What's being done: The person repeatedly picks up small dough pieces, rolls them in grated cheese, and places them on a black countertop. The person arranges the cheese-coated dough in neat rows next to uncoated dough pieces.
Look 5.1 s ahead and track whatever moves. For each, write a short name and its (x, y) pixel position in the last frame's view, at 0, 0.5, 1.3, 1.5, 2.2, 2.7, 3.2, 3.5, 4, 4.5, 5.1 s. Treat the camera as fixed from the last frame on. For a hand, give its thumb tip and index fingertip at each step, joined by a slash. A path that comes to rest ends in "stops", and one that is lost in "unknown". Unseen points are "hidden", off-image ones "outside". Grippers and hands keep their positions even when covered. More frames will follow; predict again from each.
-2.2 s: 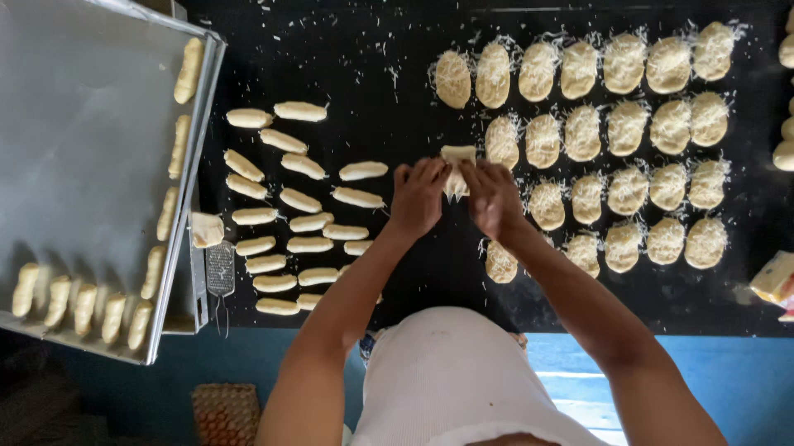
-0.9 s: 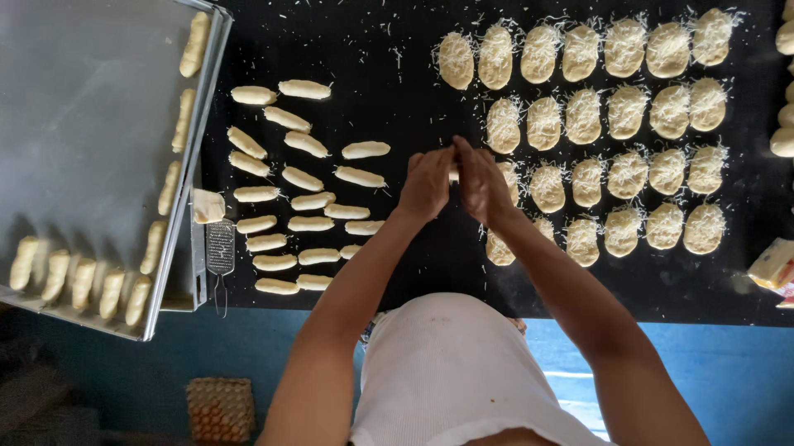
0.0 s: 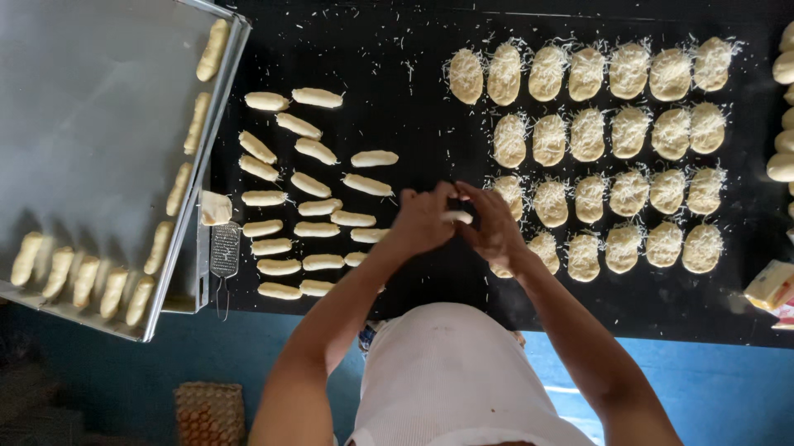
cheese-filled dough piece: (457, 217) (378, 121) stops
cheese-filled dough piece: (465, 76) (465, 76) (466, 83) (464, 91) (463, 106) (464, 101) (465, 114) (463, 119) (463, 134) (458, 154) (383, 94)
left hand: (456, 222)/(453, 198) (455, 117)/(457, 103) (451, 127)/(458, 113) (454, 156)/(458, 128) (450, 68)/(461, 59) (450, 90)/(453, 91) (443, 126)/(452, 116) (454, 117)/(461, 106) (457, 131)/(464, 108) (453, 150)/(455, 144) (374, 92)/(378, 84)
right hand: (455, 224)/(456, 184) (477, 121)/(478, 106) (474, 137)/(464, 112) (462, 164)/(461, 129) (474, 52)/(464, 25) (477, 93)/(469, 83) (478, 122)/(467, 116) (474, 110)/(470, 109) (467, 115)/(468, 77) (462, 150)/(459, 121) (458, 139)/(457, 120)

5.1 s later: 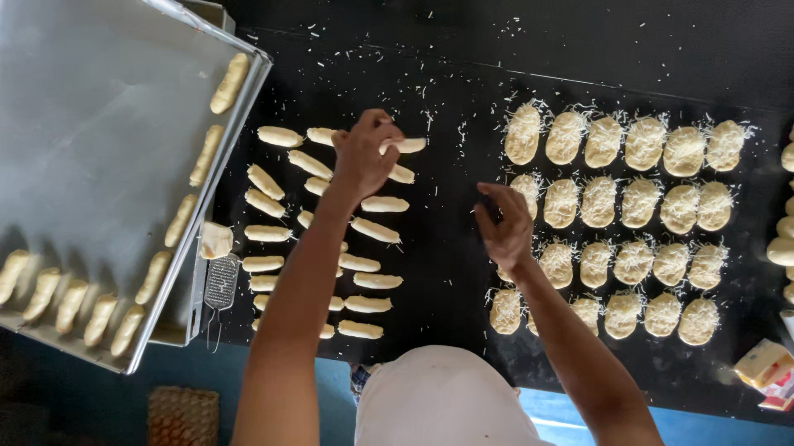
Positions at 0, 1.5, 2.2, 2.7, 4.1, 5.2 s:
cheese-filled dough piece: (402, 146) (383, 141) stops
cheese-filled dough piece: (505, 311) (505, 311) (505, 311) (505, 311) (505, 311) (508, 332)
left hand: (395, 149)/(399, 141) (447, 355)/(452, 346) (497, 334)/(508, 313) (464, 381)/(430, 343) (496, 309)/(493, 285) (498, 332)/(508, 322)
right hand: (475, 204)/(476, 187) (539, 357)/(541, 355) (561, 342)/(566, 333) (499, 417)/(486, 387) (538, 346)/(541, 339) (522, 328)/(510, 324)

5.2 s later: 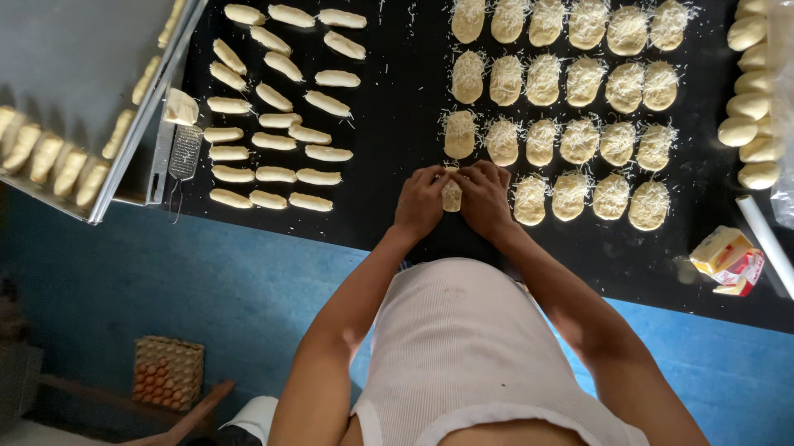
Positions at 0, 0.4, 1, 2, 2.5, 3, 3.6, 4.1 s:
cheese-filled dough piece: (452, 191) (453, 187) (452, 189) (450, 211) (449, 211) (448, 218) (448, 226) (449, 246)
left hand: (440, 184)/(450, 177) (451, 202)/(451, 201) (443, 215)/(450, 210) (448, 162)/(450, 164) (440, 216)/(447, 202) (441, 208)/(444, 204) (446, 255)/(447, 244) (438, 249)/(444, 234)
right hand: (462, 180)/(450, 175) (483, 187)/(469, 176) (463, 214)/(457, 208) (465, 185)/(460, 175) (467, 218)/(454, 204) (460, 210)/(457, 205) (453, 242)/(450, 239) (453, 250)/(449, 223)

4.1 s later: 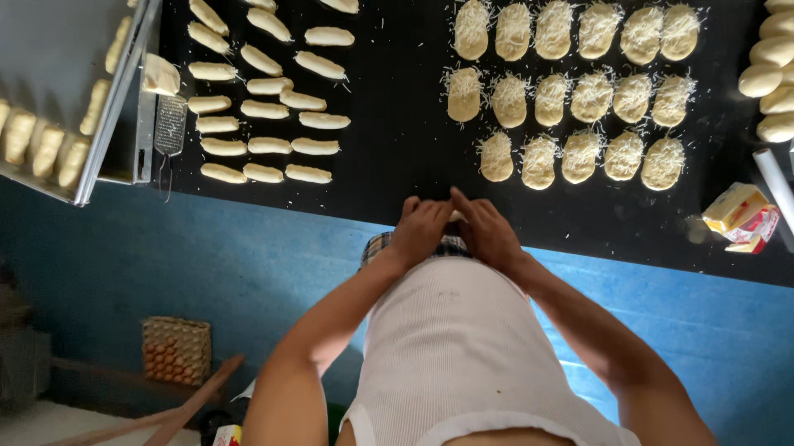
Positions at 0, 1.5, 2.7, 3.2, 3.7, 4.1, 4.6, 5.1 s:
cheese-filled dough piece: (455, 216) (346, 183) stops
cheese-filled dough piece: (464, 94) (464, 94) (464, 101) (464, 107) (463, 108) (462, 111) (462, 119) (461, 120)
left hand: (444, 220)/(450, 203) (412, 142)/(412, 134) (446, 155)/(457, 136) (436, 114)/(436, 85) (441, 87)/(451, 55) (452, 78)/(455, 73) (457, 87)/(466, 84) (441, 100)/(449, 75)
right hand: (460, 220)/(456, 192) (483, 168)/(480, 154) (469, 154)/(461, 139) (479, 136)/(481, 116) (483, 89)/(480, 55) (479, 83)/(473, 72) (477, 89)/(470, 86) (488, 97)/(481, 73)

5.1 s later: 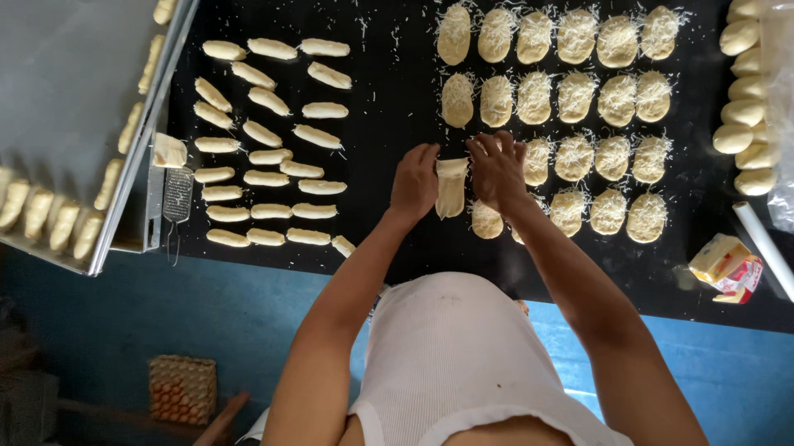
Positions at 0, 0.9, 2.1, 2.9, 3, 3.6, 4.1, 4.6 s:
cheese-filled dough piece: (452, 186) (452, 188) (449, 210) (436, 209) (436, 211) (362, 229) (344, 223) (344, 223)
left hand: (432, 169)/(438, 147) (443, 169)/(443, 156) (445, 201)/(448, 186) (433, 208)/(431, 192) (431, 216)/(431, 201) (361, 233)/(361, 222) (413, 175)/(365, 151) (449, 131)/(450, 120)
right hand: (476, 164)/(468, 143) (464, 168)/(461, 156) (457, 203)/(451, 172) (441, 210)/(432, 181) (441, 213)/(429, 186) (412, 235)/(405, 205) (448, 154)/(459, 122) (467, 132)/(466, 120)

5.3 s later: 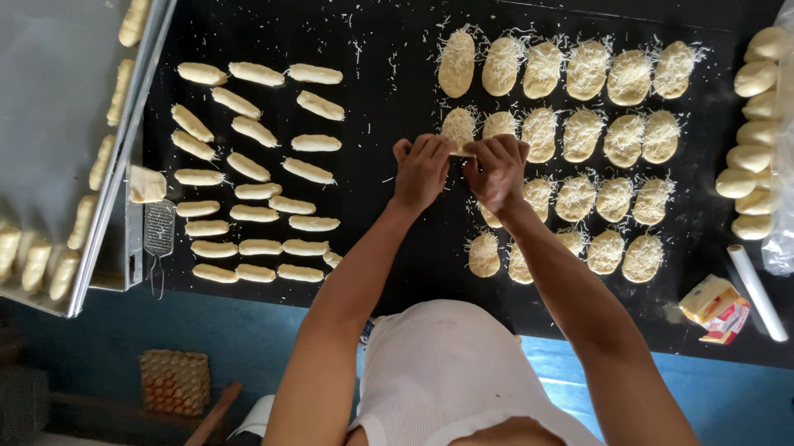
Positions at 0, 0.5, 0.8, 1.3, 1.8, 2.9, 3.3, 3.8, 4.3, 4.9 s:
cheese-filled dough piece: (458, 133) (455, 159) (454, 163) (454, 162) (453, 164) (454, 189) (452, 199) (445, 213) (432, 218) (377, 251)
left hand: (447, 152)/(452, 148) (435, 228)/(447, 204) (442, 220)/(447, 198) (442, 152)/(444, 137) (449, 123)/(455, 126) (443, 186)/(453, 178) (449, 183)/(445, 181) (429, 221)/(441, 193) (426, 221)/(426, 207) (373, 259)/(372, 242)
right hand: (473, 159)/(468, 153) (463, 231)/(455, 205) (460, 222)/(455, 202) (476, 162)/(473, 151) (474, 128)/(469, 130) (464, 176)/(454, 177) (458, 185)/(454, 164) (444, 220)/(444, 179) (434, 217)/(425, 191) (381, 263)/(371, 237)

